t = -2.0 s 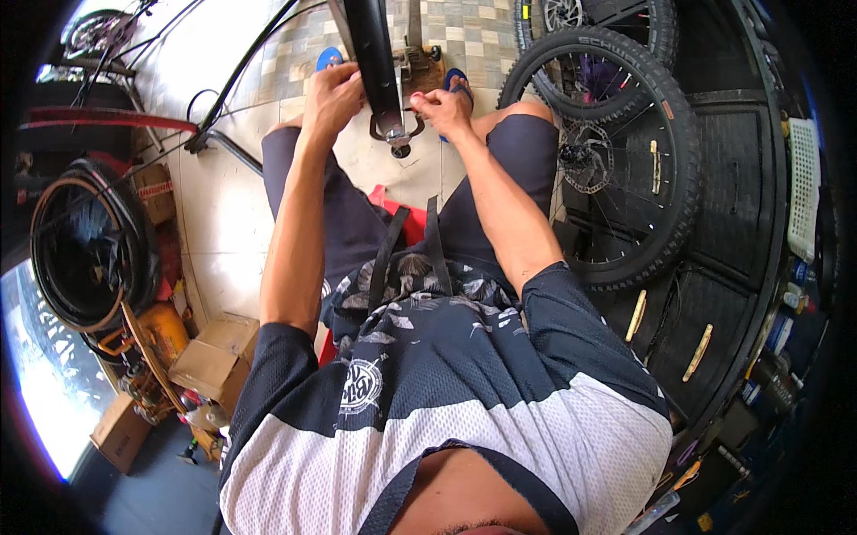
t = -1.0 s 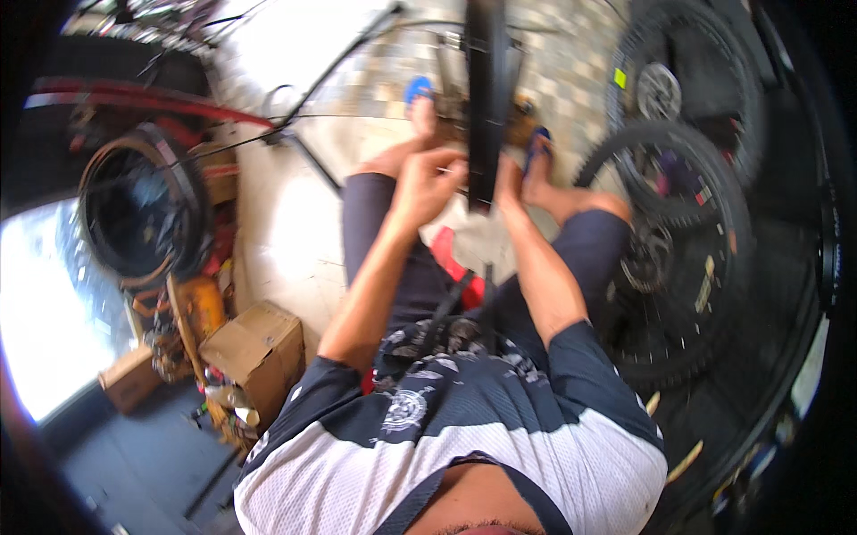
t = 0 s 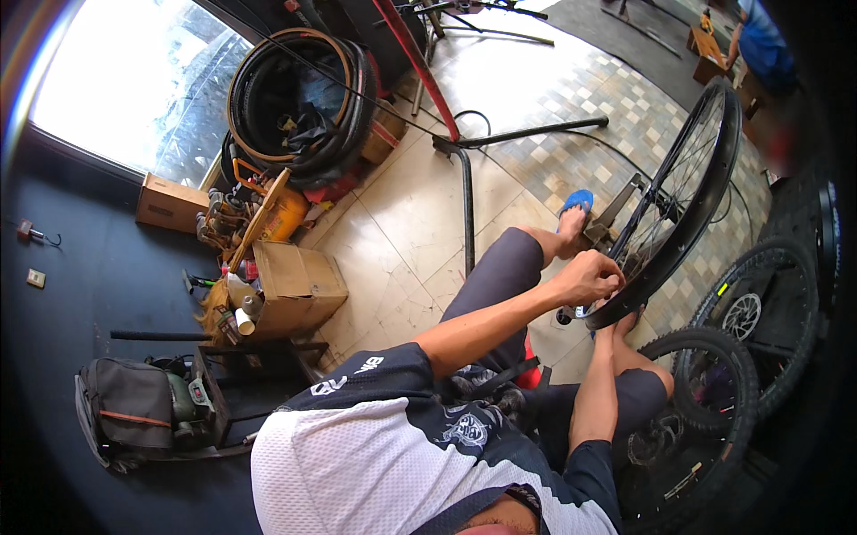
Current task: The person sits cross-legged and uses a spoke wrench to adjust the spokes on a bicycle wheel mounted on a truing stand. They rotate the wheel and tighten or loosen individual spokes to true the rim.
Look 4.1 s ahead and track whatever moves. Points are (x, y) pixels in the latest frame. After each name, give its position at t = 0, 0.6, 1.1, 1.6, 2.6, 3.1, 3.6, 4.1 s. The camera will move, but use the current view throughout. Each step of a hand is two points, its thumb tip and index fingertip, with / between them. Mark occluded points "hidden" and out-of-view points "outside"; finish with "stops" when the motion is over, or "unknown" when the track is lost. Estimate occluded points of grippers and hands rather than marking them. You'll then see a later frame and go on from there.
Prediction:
black tireless bicycle wheel: (672, 203) (657, 232) (646, 246) (640, 255) (636, 267) (635, 253) (636, 262) (637, 269)
small red spoke wrench: hidden hidden (631, 288) (643, 302) (639, 305) stops
left hand: (616, 282)/(619, 282) (612, 272)/(614, 273) (613, 269)/(613, 270) (612, 271)/(609, 272) (633, 250)/(637, 247) (604, 270)/(603, 271) (628, 254)/(625, 260) (649, 228)/(657, 216)
right hand: (637, 296)/(624, 280) (596, 288)/(598, 292) (628, 287)/(629, 298) (638, 301)/(639, 312) (633, 304)/(635, 315) stops

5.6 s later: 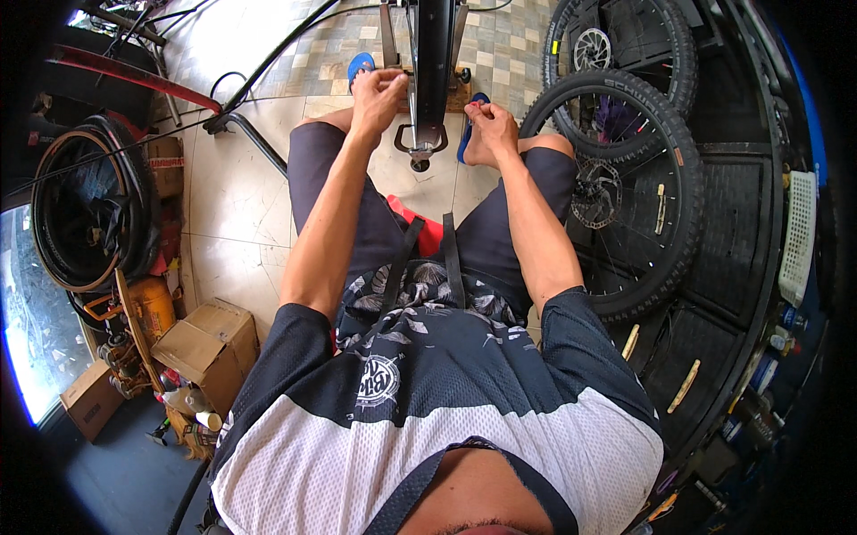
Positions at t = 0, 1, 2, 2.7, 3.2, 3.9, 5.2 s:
left hand: (405, 77)/(404, 78) (412, 78)/(410, 87) (414, 78)/(417, 97) (412, 89)/(416, 107) (399, 55)/(403, 63) (397, 43)/(402, 51) (395, 44)/(404, 60)

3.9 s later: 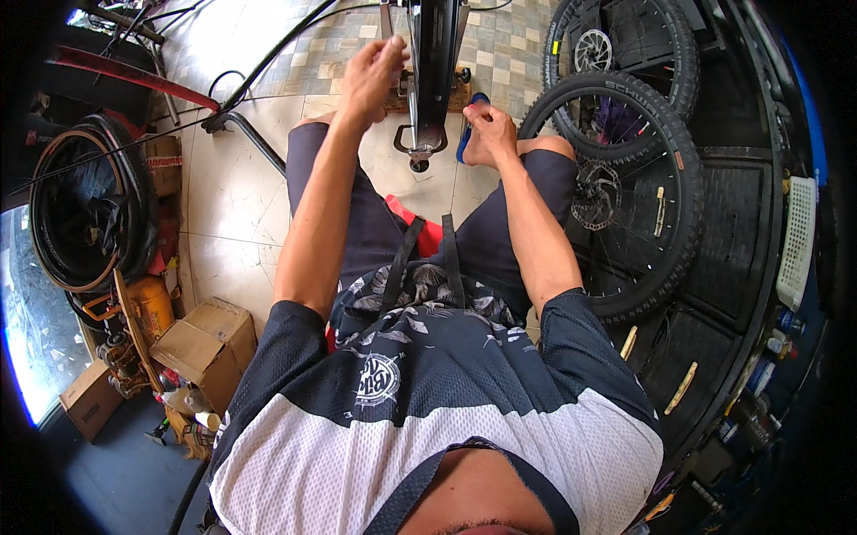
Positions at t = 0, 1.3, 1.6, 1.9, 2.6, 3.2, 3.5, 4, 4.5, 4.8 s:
left hand: (398, 42)/(402, 50) (395, 44)/(404, 60) (413, 73)/(420, 93) (394, 25)/(411, 36) (396, 19)/(414, 42) (420, 47)/(416, 73) outside (358, 75)/(356, 81) (373, 92)/(370, 99) (375, 96)/(374, 109)

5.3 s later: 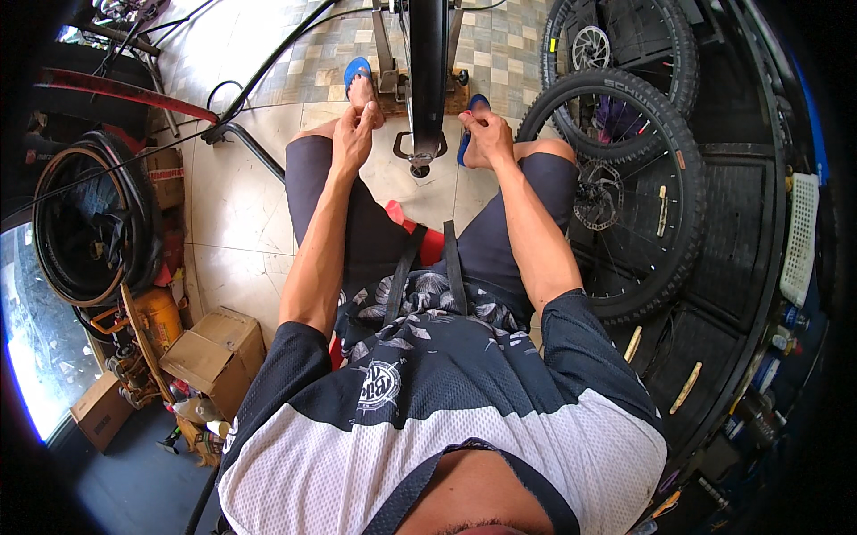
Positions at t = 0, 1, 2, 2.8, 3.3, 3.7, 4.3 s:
black tireless bicycle wheel: (427, 63) (427, 63) (427, 63) (424, 17) stops
left hand: (372, 105)/(373, 114) (380, 108)/(380, 121) (401, 114)/(398, 127) (358, 31)/(376, 44) (386, 77)/(392, 86) (392, 82)/(395, 88) (394, 84)/(396, 89)

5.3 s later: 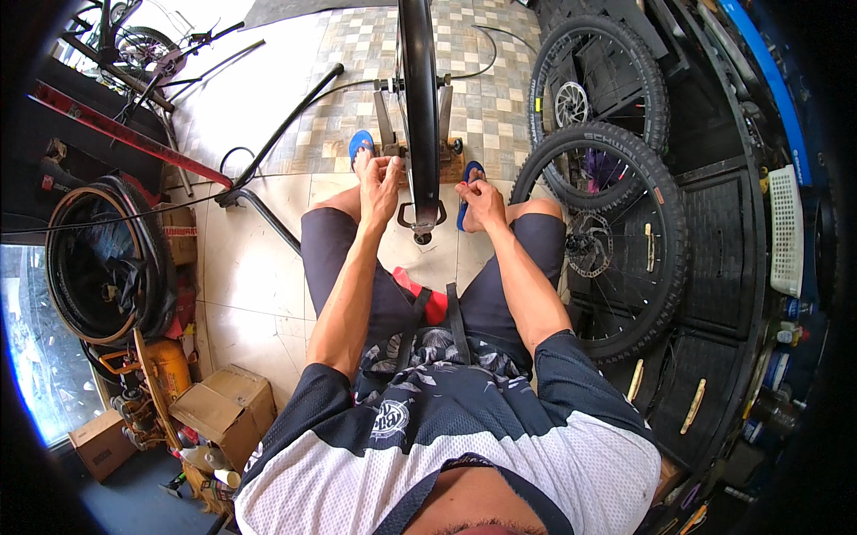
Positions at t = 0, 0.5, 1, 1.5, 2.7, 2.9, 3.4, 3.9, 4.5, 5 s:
left hand: (396, 159)/(397, 164) (395, 160)/(397, 164) (396, 161)/(398, 165) (403, 153)/(410, 179) (396, 151)/(397, 151) (397, 153)/(397, 154) (398, 155)/(399, 154) (406, 126)/(414, 128) (409, 119)/(414, 130) (411, 152)/(416, 166)

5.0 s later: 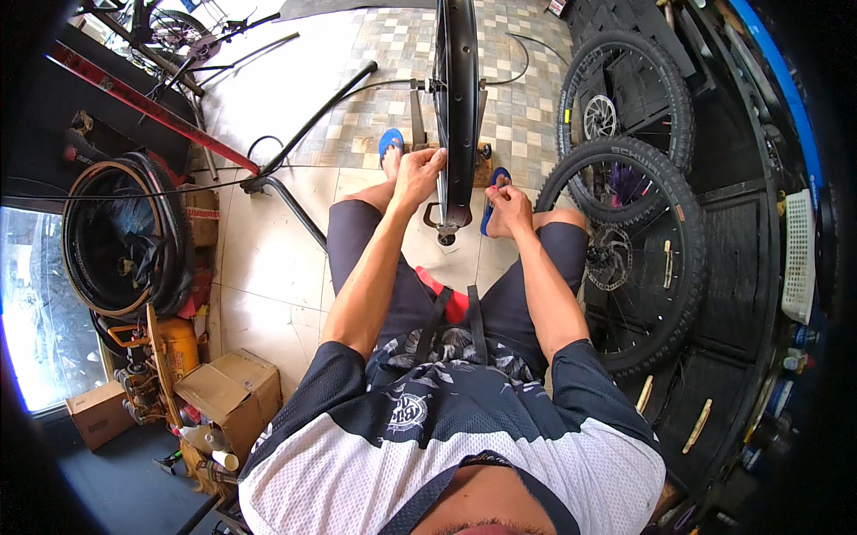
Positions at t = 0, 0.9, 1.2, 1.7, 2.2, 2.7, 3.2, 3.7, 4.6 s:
left hand: (443, 152)/(447, 167) (442, 159)/(442, 174) (443, 164)/(441, 176) (441, 133)/(443, 147) (434, 93)/(434, 86) (441, 166)/(443, 172) (443, 128)/(445, 135) (431, 146)/(430, 143) (435, 116)/(441, 116)

